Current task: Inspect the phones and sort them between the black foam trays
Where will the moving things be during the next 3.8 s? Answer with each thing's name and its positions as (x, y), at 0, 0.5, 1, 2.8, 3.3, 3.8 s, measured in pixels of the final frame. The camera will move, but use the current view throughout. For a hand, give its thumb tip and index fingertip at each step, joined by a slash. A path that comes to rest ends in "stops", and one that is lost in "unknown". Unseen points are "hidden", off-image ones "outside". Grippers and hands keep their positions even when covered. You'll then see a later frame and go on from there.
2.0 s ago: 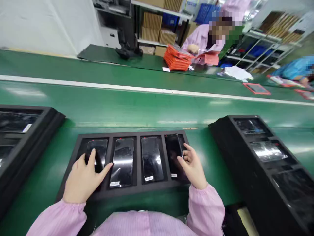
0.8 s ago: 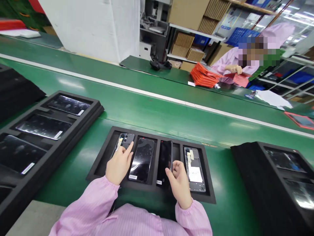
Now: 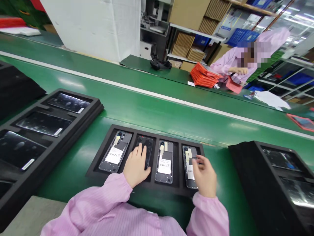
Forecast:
black foam tray with four slots: (153, 161) (153, 161) (153, 162) (152, 153) (153, 156) (155, 159)
black smartphone: (116, 151) (116, 151) (116, 151) (114, 154) (114, 156) (114, 158)
black smartphone: (143, 154) (138, 155) (142, 157) (130, 148) (133, 149) (135, 150)
black smartphone: (165, 161) (165, 161) (165, 161) (142, 145) (146, 146) (149, 148)
black smartphone: (191, 167) (191, 167) (191, 167) (156, 141) (159, 142) (162, 143)
left hand: (147, 165)/(146, 147) (130, 157)/(130, 144) (134, 160)/(138, 149) (86, 128)/(112, 118) unknown
right hand: (193, 159)/(195, 156) (200, 158)/(203, 158) (199, 158)/(199, 159) unknown

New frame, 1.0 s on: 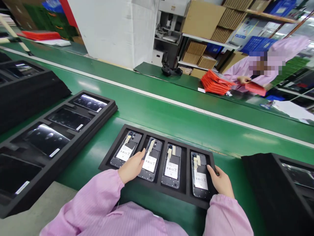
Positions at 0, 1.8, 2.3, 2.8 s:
black foam tray with four slots: (161, 164) (160, 154) (162, 158) (163, 161)
black smartphone: (127, 149) (125, 153) (125, 154) (124, 156)
black smartphone: (150, 159) (142, 147) (144, 149) (146, 150)
black smartphone: (172, 166) (154, 145) (157, 147) (160, 148)
black smartphone: (200, 174) (168, 142) (170, 143) (173, 145)
left hand: (142, 161)/(146, 150) (106, 126)/(126, 119) unknown

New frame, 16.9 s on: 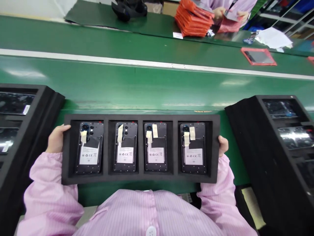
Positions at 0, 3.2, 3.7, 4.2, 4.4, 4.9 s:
black foam tray with four slots: (141, 148) (138, 150) (138, 150) (139, 147) (145, 149) (150, 143)
black smartphone: (90, 147) (101, 149) (97, 148) (99, 146) (101, 148) (105, 147)
black smartphone: (126, 146) (125, 148) (124, 149) (130, 143) (134, 144) (138, 142)
black smartphone: (156, 146) (150, 147) (150, 148) (158, 142) (162, 142) (162, 143)
black smartphone: (193, 147) (191, 147) (191, 149) (186, 140) (193, 143) (191, 137)
right hand: (220, 131)/(212, 132) (215, 134)/(201, 128) (217, 141)/(204, 131) (216, 131)/(213, 121) (201, 140)/(203, 129) (188, 140)/(201, 126)

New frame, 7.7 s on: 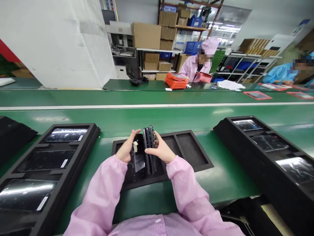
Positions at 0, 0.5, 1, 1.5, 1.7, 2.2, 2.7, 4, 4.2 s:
black smartphone: (138, 156) (147, 156) (157, 156) (159, 165) (150, 153) (144, 154) (145, 156) (125, 146) (129, 147)
black smartphone: (147, 152) (149, 157) (161, 156) (163, 168) (152, 157) (149, 159) (152, 165) (129, 157) (134, 156)
black smartphone: (150, 151) (152, 157) (165, 155) (167, 167) (155, 156) (152, 158) (155, 162) (137, 154) (140, 153)
black smartphone: (154, 149) (156, 155) (169, 153) (171, 165) (158, 152) (154, 153) (155, 153) (165, 142) (165, 143)
left hand: (135, 129)/(141, 130) (145, 129)/(148, 134) (160, 172)/(155, 143) (167, 177)/(175, 170) (163, 167)/(153, 139) (158, 172)/(140, 134) (156, 164)/(140, 137) (137, 157)/(118, 135) (141, 158)/(120, 134)
right hand: (144, 151)/(154, 131) (146, 158)/(155, 133) (158, 149)/(156, 149) (159, 144)/(152, 160) (160, 152)/(160, 150) (149, 170)/(149, 142) (151, 172)/(150, 143) (160, 151)/(160, 135) (161, 152)/(161, 134)

